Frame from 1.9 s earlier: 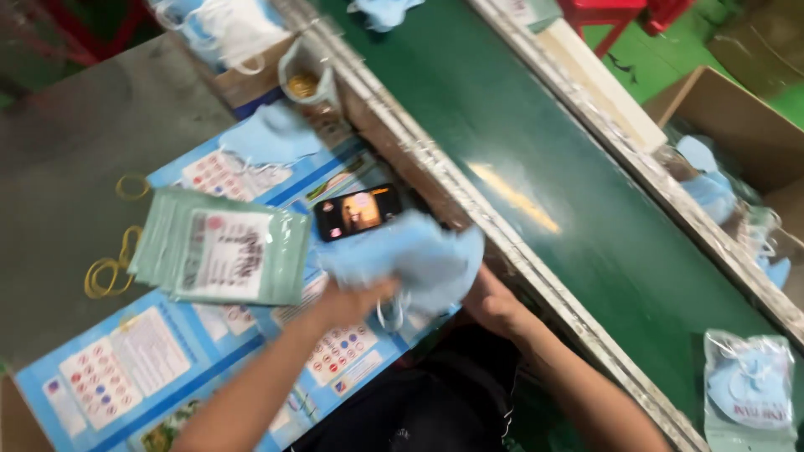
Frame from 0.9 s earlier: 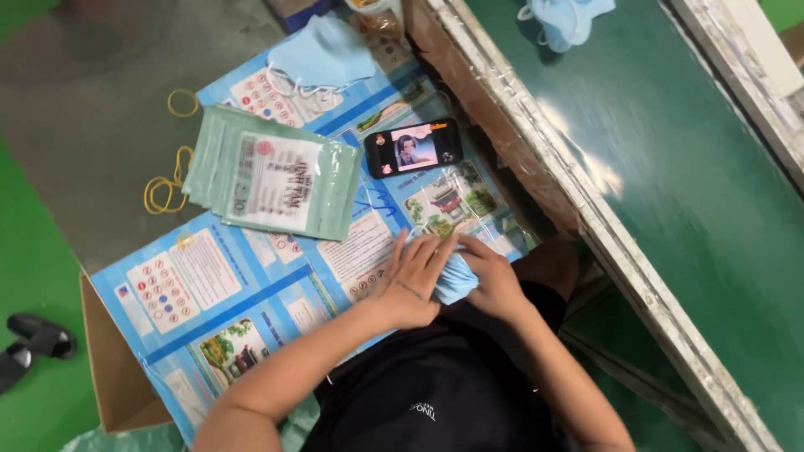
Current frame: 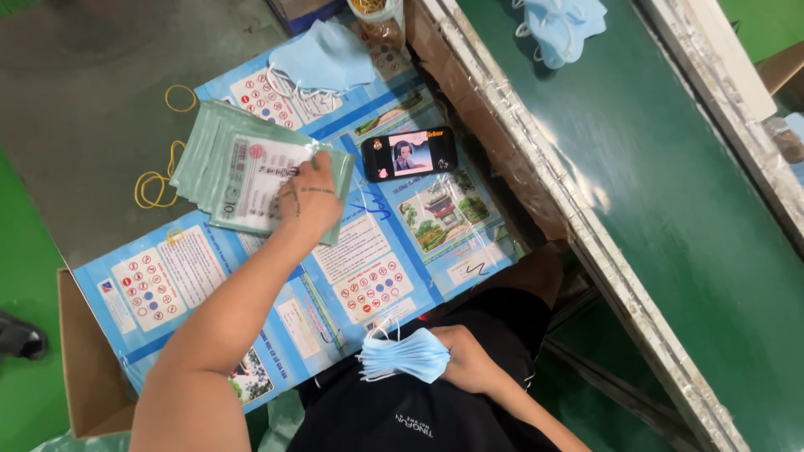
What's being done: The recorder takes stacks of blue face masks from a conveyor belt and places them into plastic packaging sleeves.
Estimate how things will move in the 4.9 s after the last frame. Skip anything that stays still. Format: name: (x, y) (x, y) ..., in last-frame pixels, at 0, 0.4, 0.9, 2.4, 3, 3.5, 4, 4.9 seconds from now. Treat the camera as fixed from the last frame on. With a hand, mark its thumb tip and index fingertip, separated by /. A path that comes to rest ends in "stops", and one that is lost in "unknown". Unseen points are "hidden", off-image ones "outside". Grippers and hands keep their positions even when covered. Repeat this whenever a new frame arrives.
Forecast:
stack of blue face masks: (407, 355) (450, 266) (444, 319) (466, 318) (448, 326) (670, 293) outside outside
stack of blue face masks: (562, 28) (562, 28) (562, 28) (562, 28) (562, 28) (562, 28) (666, 88) (452, 294)
green plastic packaging sleeve: (279, 188) (397, 252) (419, 277) (464, 329) (459, 323) (695, 312) outside outside
left hand: (330, 195)/(320, 164) (411, 267)/(415, 238) (433, 282)/(440, 248) (470, 331)/(479, 258) (453, 273)/(445, 267) (523, 140)/(559, 52) (622, 113)/(645, 99) (404, 315)/(407, 243)
right hand: (419, 368)/(413, 354) (438, 275)/(441, 260) (465, 319)/(471, 297) (470, 320)/(472, 307) (482, 312)/(490, 269) (689, 367)/(689, 356) (617, 355)/(628, 343) (446, 295)/(448, 266)

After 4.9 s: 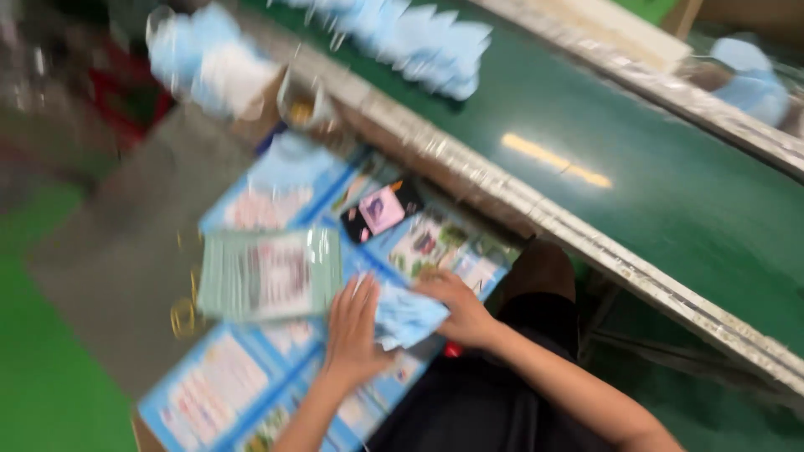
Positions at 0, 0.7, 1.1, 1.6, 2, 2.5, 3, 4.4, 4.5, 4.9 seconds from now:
stack of blue face masks: (404, 316) (404, 290) (408, 301) (422, 392) (388, 407) (403, 417) (423, 268) (428, 349) (417, 360) (471, 334)
green plastic packaging sleeve: (289, 272) (289, 272) (289, 272) (253, 273) (261, 267) (260, 276) (400, 291) (425, 340) (417, 346) (471, 328)
left hand: (396, 352)/(373, 285) (407, 320)/(396, 260) (404, 325)/(399, 265) (306, 278)/(291, 266) (312, 271)/(301, 262) (301, 267)/(289, 252) (377, 302)/(373, 281) (426, 323)/(397, 281) (420, 312)/(411, 293) (470, 313)/(464, 278)
right hand: (427, 321)/(419, 293) (426, 317)/(423, 272) (423, 306)/(420, 279) (450, 392)/(440, 382) (418, 408)/(413, 393) (432, 403)/(424, 389) (435, 298)/(435, 276) (463, 345)/(449, 333) (465, 334)/(452, 319) (500, 340)/(499, 332)

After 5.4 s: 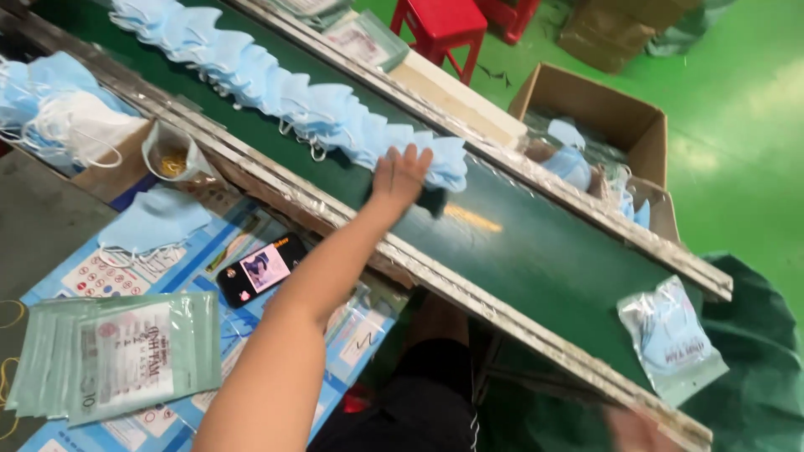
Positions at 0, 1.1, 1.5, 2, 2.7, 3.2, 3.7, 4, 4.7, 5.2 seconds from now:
stack of blue face masks: (421, 157) (297, 374) (311, 367) (354, 396) outside (317, 329) (348, 367) (327, 366) (324, 412) (360, 406)
green plastic packaging sleeve: (148, 355) (148, 355) (148, 355) (147, 361) (140, 367) (265, 361) (319, 373) (272, 379) (358, 392) (389, 383)
left hand: (416, 172)/(423, 157) (301, 403)/(280, 340) (310, 392)/(298, 334) (204, 347)/(206, 343) (161, 359)/(150, 342) (291, 369)/(271, 339) (303, 374)/(304, 345) (294, 376)/(276, 338) (341, 410)/(320, 354) (363, 370)/(356, 370)
right hand: (606, 428)/(612, 422) (338, 391)/(322, 336) (344, 372)/(328, 326) (388, 397)/(380, 360) (400, 440)/(383, 447) (346, 330)/(348, 312) (365, 383)/(364, 353) (359, 355)/(355, 338) (369, 417)/(357, 391) (408, 396)/(402, 370)

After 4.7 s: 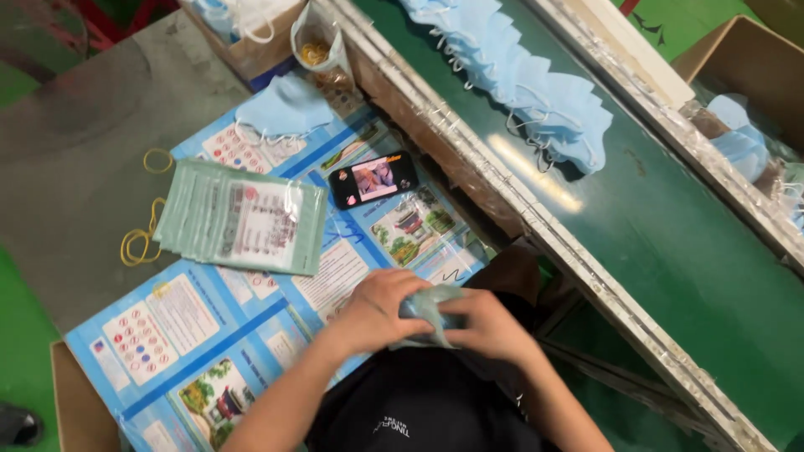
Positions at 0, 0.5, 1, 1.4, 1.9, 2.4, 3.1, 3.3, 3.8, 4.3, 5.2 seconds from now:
stack of blue face masks: (430, 314) (455, 322) outside outside outside outside hidden hidden hidden hidden hidden
stack of blue face masks: (565, 119) (565, 119) (561, 110) (518, 262) (388, 295) (390, 280) (395, 289) (393, 286) (390, 279) (429, 320) (422, 368)
green plastic packaging sleeve: (430, 314) (454, 317) (771, 375) (771, 375) (771, 375) (771, 375) (771, 375) (771, 375) (771, 375) hidden hidden
left hand: (428, 321)/(424, 265) (454, 294)/(445, 292) (556, 140)/(575, 99) (491, 293)/(518, 250) (377, 315)/(374, 253) (388, 308)/(393, 258) (397, 300)/(403, 270) (404, 302)/(402, 269) (394, 295)/(393, 261) (399, 416)/(464, 340) (339, 428)/outside
right hand: (443, 337)/(436, 312) (481, 334)/(481, 309) (761, 436)/(795, 432) (549, 310)/(542, 250) (406, 309)/(406, 257) (406, 310)/(403, 261) (436, 291)/(423, 279) (424, 310)/(418, 272) (414, 300)/(415, 254) (454, 340)/(451, 319) (447, 391)/(432, 377)

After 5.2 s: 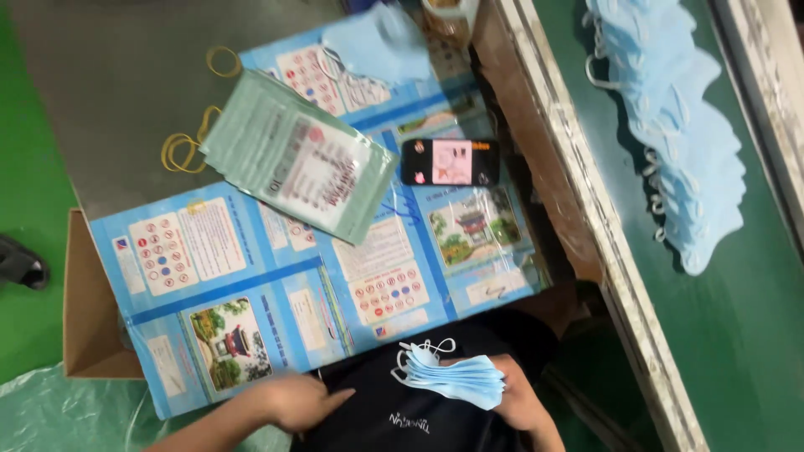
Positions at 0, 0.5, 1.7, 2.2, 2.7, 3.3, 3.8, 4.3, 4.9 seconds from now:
stack of blue face masks: (457, 378) (453, 342) (471, 320) (478, 306) (457, 306) (485, 321) (458, 294) (429, 298) (451, 336)
green plastic packaging sleeve: (327, 176) (327, 176) (327, 176) (328, 171) (331, 184) (423, 275) (414, 275) (425, 302) (456, 337)
single blue face mask: (377, 45) (377, 45) (471, 309) hidden hidden hidden hidden hidden hidden
left hand: (345, 391)/(305, 413) (352, 31)/outside (425, 289)/(449, 263) (365, 198)/(353, 182) (350, 195)/(352, 169) (433, 283)/(447, 260) (442, 296)/(428, 224) (463, 338)/(482, 281) (462, 347)/(452, 309)
right hand: (465, 393)/(452, 373) (469, 369)/(463, 353) (486, 323)/(480, 304) (490, 315)/(492, 300) (473, 322)/(479, 307) (479, 335)/(487, 309) (462, 315)/(471, 292) (456, 318)/(458, 300) (473, 340)/(471, 325)

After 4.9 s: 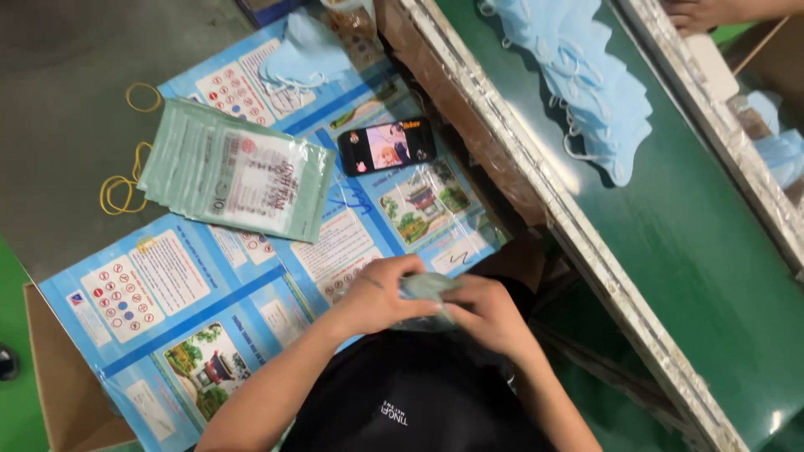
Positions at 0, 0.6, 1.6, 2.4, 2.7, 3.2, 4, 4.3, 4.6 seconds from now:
stack of blue face masks: (607, 119) (607, 119) (632, 204) (418, 260) (426, 251) (460, 256) (421, 356) (443, 252) (432, 300)
green plastic packaging sleeve: (427, 301) (444, 309) hidden hidden hidden hidden hidden hidden hidden
green plastic packaging sleeve: (270, 183) (270, 183) (270, 183) (270, 183) (270, 183) (267, 182) (263, 174) (370, 250) (393, 257)
left hand: (436, 312)/(423, 281) (446, 317)/(430, 306) (580, 219)/(612, 186) (400, 282)/(398, 209) (425, 270)/(415, 202) (308, 206)/(294, 190) (302, 184)/(299, 166) (396, 259)/(392, 226) (402, 272)/(404, 257)
right hand: (450, 309)/(446, 296) (439, 323)/(445, 316) (533, 360)/(533, 349) (423, 286)/(432, 226) (433, 278)/(438, 240) (467, 264)/(472, 250) (436, 352)/(418, 328) (422, 262)/(430, 250) (442, 302)/(440, 290)

